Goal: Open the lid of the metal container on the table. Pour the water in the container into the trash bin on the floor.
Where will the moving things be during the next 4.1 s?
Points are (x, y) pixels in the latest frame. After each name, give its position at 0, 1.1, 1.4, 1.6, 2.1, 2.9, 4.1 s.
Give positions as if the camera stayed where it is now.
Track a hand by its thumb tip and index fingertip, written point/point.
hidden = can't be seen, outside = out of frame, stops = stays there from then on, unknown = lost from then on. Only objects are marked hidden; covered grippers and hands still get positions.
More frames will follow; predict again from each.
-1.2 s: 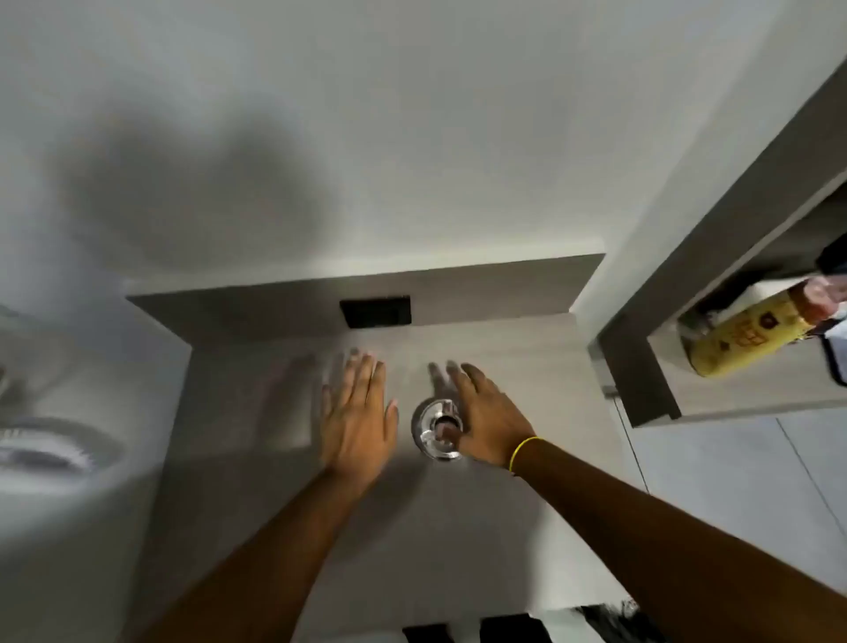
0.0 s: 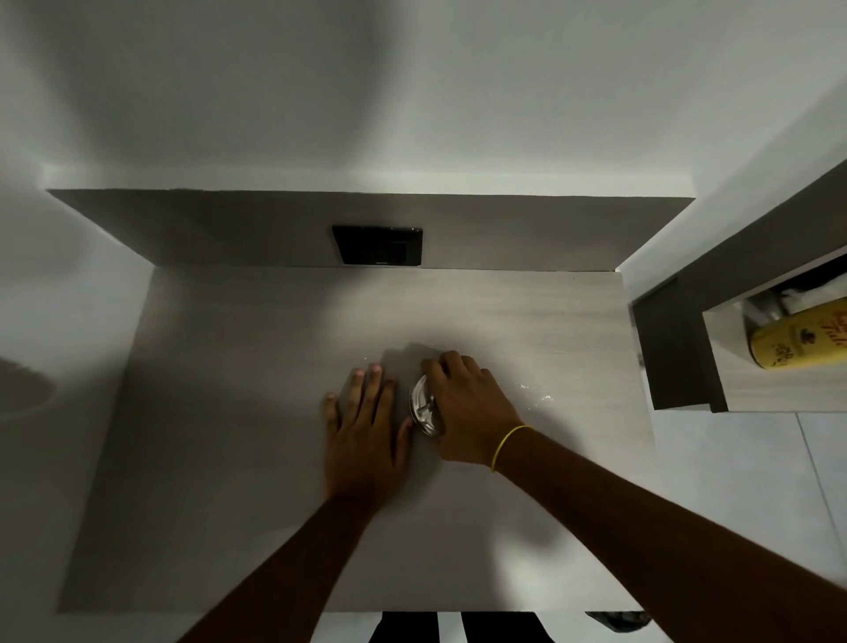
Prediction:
round metal lid with center hole: (442, 403) (533, 395) stops
round shallow metal container: hidden (447, 405) (447, 405) (442, 400) (526, 434) (724, 617) hidden
left hand: (403, 417)/(385, 381) (402, 417)/(385, 378) (401, 418)/(384, 377) (400, 417)/(384, 379) (503, 522)/(505, 477) (627, 600)/(659, 566) (613, 602)/(660, 572)
right hand: (437, 438)/(430, 370) (506, 426)/(539, 360) (478, 406)/(499, 364) (468, 414)/(470, 366) (562, 450)/(558, 411) (713, 618)/(760, 601) (645, 567)/(633, 543)

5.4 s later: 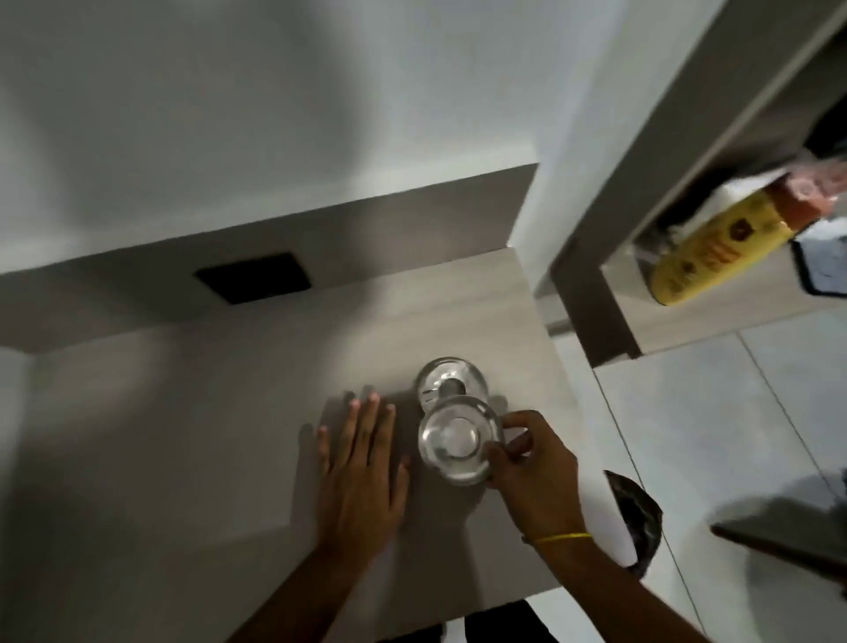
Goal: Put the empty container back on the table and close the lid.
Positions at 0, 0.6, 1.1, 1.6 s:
round metal lid with center hole: (451, 387) (451, 387) (445, 397) (363, 432)
round shallow metal container: (461, 439) (368, 432) (368, 432) hidden
left hand: (403, 461)/(387, 409) (313, 448)/(296, 406) (316, 449)/(299, 406) (321, 446)/(298, 402)
right hand: (487, 450)/(497, 428) (401, 420)/(410, 411) (418, 435)/(425, 373) (339, 472)/(334, 400)

